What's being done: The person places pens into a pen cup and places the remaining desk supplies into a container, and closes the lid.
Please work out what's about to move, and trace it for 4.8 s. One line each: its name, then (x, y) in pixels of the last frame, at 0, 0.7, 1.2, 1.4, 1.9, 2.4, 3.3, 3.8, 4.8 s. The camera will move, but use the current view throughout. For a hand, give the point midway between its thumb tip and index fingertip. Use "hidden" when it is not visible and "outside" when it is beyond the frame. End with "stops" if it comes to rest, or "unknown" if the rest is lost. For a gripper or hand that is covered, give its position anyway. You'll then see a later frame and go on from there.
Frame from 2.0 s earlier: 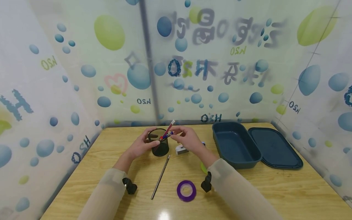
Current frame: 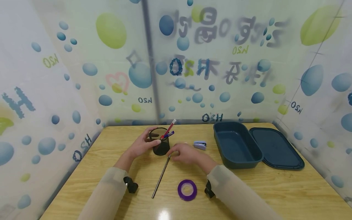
dark pencil with white eraser: (161, 177) (160, 181) (161, 179) (163, 179) (166, 174) (171, 165) (180, 130) (178, 118) (166, 132)
right hand: (166, 159) (169, 167) (174, 170) (175, 169) (176, 163) (180, 153) (189, 120) (186, 110) (174, 122)

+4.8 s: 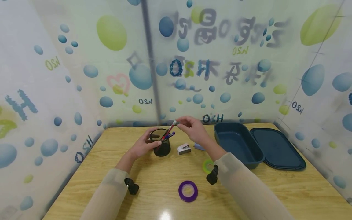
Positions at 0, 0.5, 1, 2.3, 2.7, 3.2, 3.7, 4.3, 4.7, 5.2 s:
left hand: (156, 135) (157, 135) (154, 133) (179, 165) (183, 179) (183, 186) (186, 190) stops
right hand: (174, 123) (184, 126) (197, 131) (254, 144) (254, 149) stops

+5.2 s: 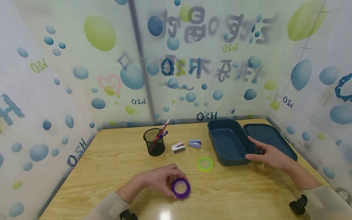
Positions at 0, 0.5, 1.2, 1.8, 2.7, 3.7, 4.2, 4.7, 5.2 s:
purple tape roll: (181, 188) (186, 181) (209, 156) (224, 142) (232, 145) (229, 153) stops
left hand: (178, 189) (184, 182) (207, 158) (222, 143) (230, 146) (216, 149) (204, 164) (202, 165) (200, 166)

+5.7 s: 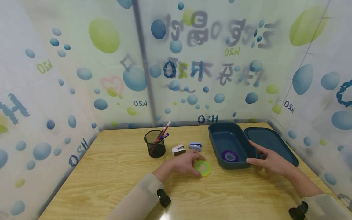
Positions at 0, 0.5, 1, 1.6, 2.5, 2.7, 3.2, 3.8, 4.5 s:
green tape roll: (202, 168) (204, 161) (213, 147) (223, 143) (233, 150) (232, 158) stops
left hand: (200, 169) (203, 161) (211, 148) (221, 144) (231, 148) (230, 146) (212, 145) (185, 149) (177, 150)

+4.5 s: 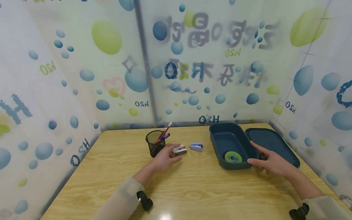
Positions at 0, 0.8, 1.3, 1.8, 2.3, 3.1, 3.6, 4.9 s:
white mini stapler: (180, 150) (180, 152) (180, 152) (187, 151) (202, 143) (220, 137) (226, 139) (223, 139)
left hand: (178, 150) (178, 150) (181, 153) (189, 152) (203, 144) (220, 139) (226, 140) (203, 133)

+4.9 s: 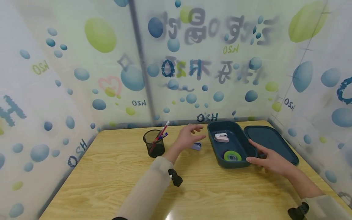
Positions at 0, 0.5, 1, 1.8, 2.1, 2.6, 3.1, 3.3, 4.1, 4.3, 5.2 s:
light blue mini stapler: (195, 146) (195, 146) (195, 145) (194, 145) (195, 141) (198, 137) (204, 134) (208, 133) (220, 134) (223, 136) (229, 143)
left hand: (202, 132) (195, 138) (196, 145) (195, 144) (196, 142) (199, 137) (206, 134) (209, 133) (221, 135) (224, 137) (230, 144)

